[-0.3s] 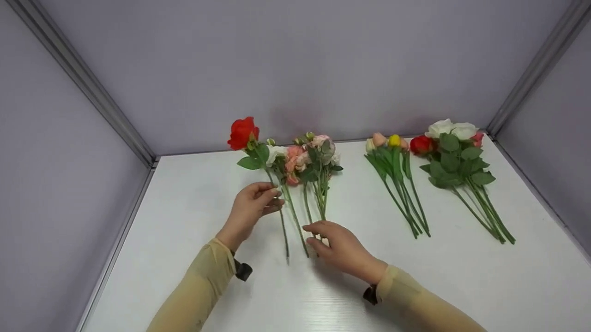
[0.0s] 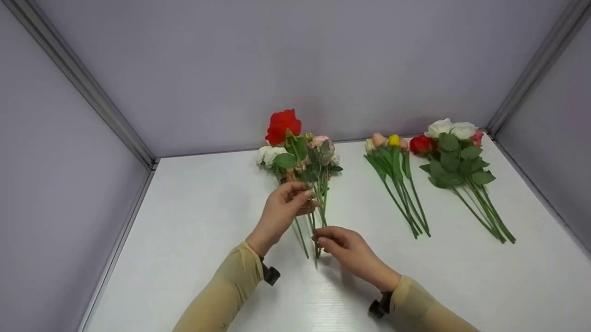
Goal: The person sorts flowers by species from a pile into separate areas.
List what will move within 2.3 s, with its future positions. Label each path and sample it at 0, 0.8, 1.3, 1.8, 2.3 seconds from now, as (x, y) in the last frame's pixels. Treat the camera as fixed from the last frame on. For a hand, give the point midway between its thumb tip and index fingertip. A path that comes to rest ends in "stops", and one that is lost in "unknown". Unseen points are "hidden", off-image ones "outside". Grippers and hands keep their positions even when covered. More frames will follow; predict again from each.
red rose with long leafy stem: (296, 157) (316, 163) (314, 165) (318, 165) (438, 139)
left hand: (309, 189) (318, 191) (319, 193) (328, 193) (388, 259)
right hand: (318, 233) (331, 236) (330, 239) (346, 230) (442, 205)

